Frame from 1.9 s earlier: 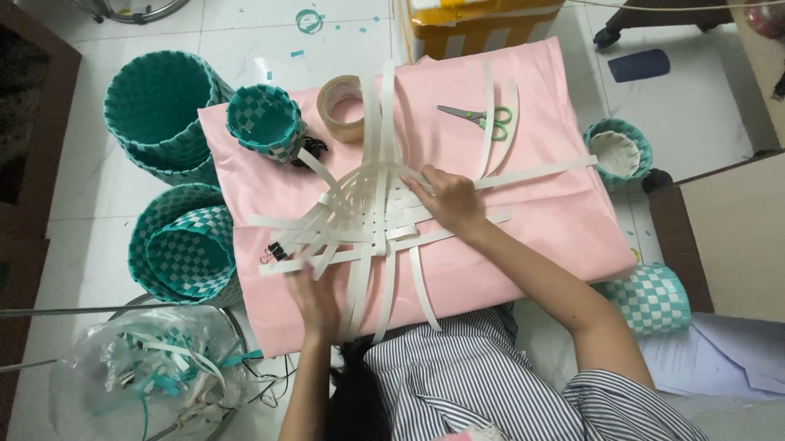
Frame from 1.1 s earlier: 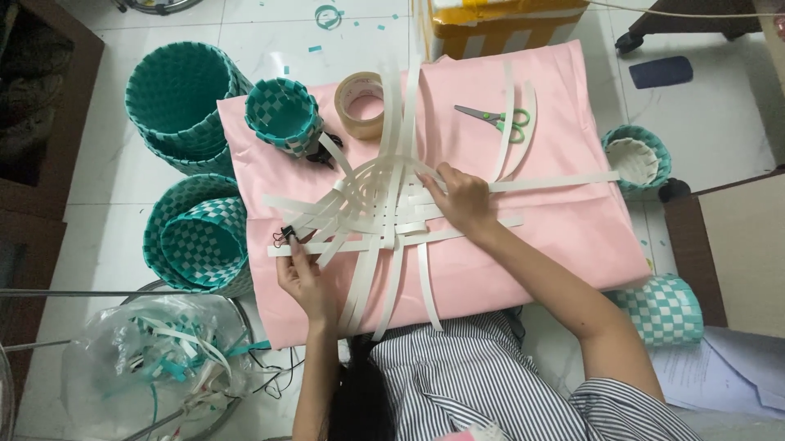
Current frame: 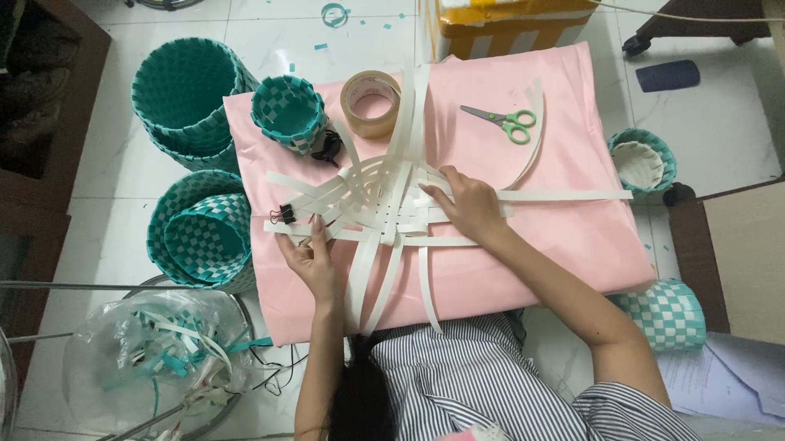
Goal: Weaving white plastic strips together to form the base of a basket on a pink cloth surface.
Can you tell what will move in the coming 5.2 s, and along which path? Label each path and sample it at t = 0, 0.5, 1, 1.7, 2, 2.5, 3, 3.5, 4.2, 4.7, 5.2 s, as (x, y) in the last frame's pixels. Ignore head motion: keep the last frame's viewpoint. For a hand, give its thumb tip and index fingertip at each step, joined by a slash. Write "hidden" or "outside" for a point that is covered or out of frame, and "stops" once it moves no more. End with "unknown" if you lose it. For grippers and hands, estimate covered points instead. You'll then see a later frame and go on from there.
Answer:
black binder clip: (286, 214) (288, 223) (285, 233) (285, 252) (290, 256) (289, 274) (293, 272) (296, 269) (296, 272) (299, 274) (301, 277)
left hand: (313, 223)/(277, 214) (293, 232)/(266, 218) (307, 231)/(265, 217) (310, 249)/(283, 242) (312, 249)/(287, 243) (315, 250)/(304, 251) (316, 266)/(307, 255) (320, 259)/(304, 255) (319, 259)/(292, 254) (303, 251)/(302, 247) (318, 258)/(310, 272)

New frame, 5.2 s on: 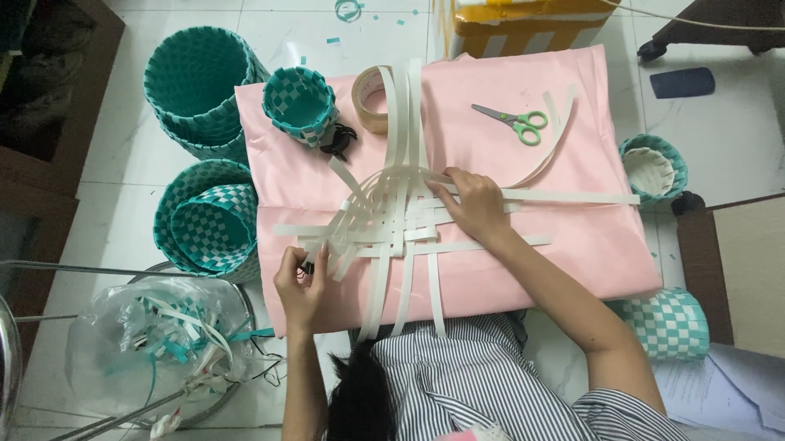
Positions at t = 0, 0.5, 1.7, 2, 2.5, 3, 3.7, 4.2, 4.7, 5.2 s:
white woven plastic strip basket base: (390, 218) (390, 218) (392, 249) (399, 252) (403, 256) (409, 258) (410, 305) (413, 300) (418, 301) (423, 306)
black binder clip: (307, 267) (316, 276) hidden hidden hidden hidden (477, 370) (477, 370) (477, 370) hidden
left hand: (324, 249)/(315, 263) (322, 244)/(330, 262) (411, 193)/(428, 187) (426, 198)/(417, 201) (426, 202)/(441, 188) (421, 195)/(410, 203) (387, 243)/(381, 243) (392, 243)/(386, 247) (391, 249)/(384, 247) (404, 243)/(398, 246)
right hand: (431, 187)/(446, 175) (431, 188)/(447, 187) (413, 208)/(426, 193) (416, 223)/(417, 186) (418, 219)/(407, 174) outside (489, 329)/(481, 320) (480, 252)/(480, 223) (476, 195)/(434, 202) (429, 248)/(416, 235)

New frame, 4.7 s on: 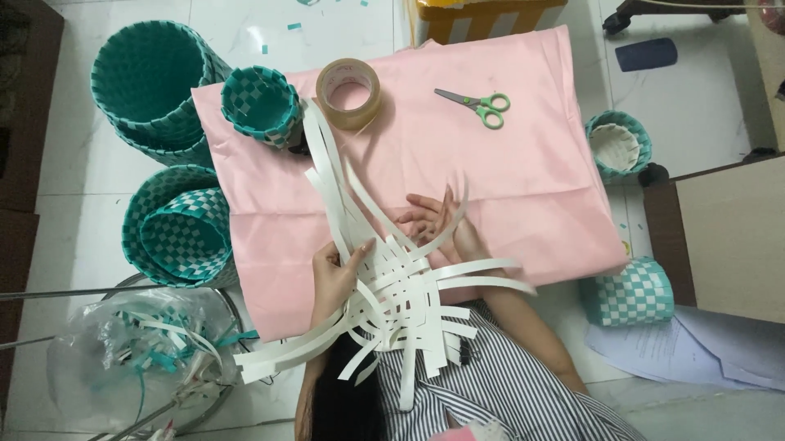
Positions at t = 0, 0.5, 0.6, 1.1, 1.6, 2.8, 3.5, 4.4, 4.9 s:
white woven plastic strip basket base: (400, 298) (405, 304) (404, 305) (405, 306) (403, 306) (414, 306) (409, 290) stops
right hand: (449, 189)/(409, 197) (405, 247)/(392, 236) (409, 251)/(393, 253) (404, 250)/(395, 251) (397, 232)/(394, 238) (485, 393)/(460, 339) (467, 299)/(459, 288) (465, 296)/(465, 282) (457, 328)/(451, 311)

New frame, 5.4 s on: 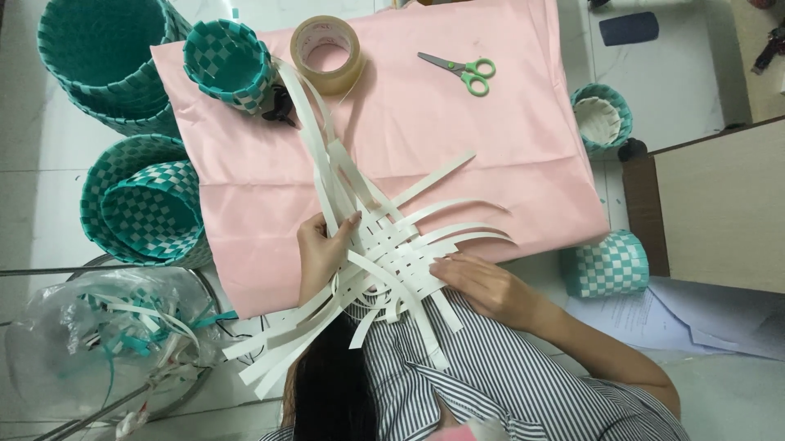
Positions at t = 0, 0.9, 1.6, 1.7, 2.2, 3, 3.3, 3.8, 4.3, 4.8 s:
black binder clip: hidden hidden hidden hidden hidden hidden hidden hidden (477, 284) (439, 310)
left hand: (353, 220)/(344, 218) (355, 218)/(346, 216) (353, 219)/(348, 219) (354, 218)/(348, 218) (357, 217)/(352, 219) (354, 214)/(343, 210) (353, 214)/(342, 209) (357, 219)/(349, 213) (354, 218)/(349, 216) (367, 228)/(362, 227)
right hand: (449, 286)/(432, 276) (490, 246)/(478, 244) (455, 241)/(440, 212) (472, 256)/(459, 236) (412, 247)/(390, 216) (438, 259)/(436, 254) (483, 236)/(478, 233) (459, 243)/(463, 239) (480, 303)/(472, 273) (426, 308)/(430, 301)

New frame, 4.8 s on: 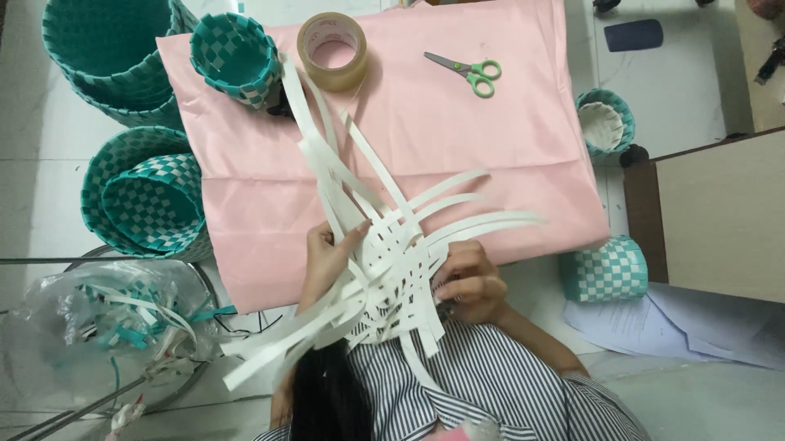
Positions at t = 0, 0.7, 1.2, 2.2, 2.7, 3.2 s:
white woven plastic strip basket base: (397, 274) (388, 280) (385, 284) (381, 289) (377, 293) (377, 280)
black binder clip: (445, 309) (442, 289) (433, 268) (398, 262) (456, 330) (474, 346)
left hand: (373, 224)/(367, 224) (383, 240)/(381, 238) (381, 237)/(379, 238) (379, 240)/(378, 242) (378, 240)/(375, 245) (352, 224)/(355, 232)
right hand: (432, 306)/(436, 299) (421, 301)/(428, 284) (402, 279)/(410, 262) (388, 270)/(394, 275) (432, 355)/(392, 324) (453, 367)/(421, 321)

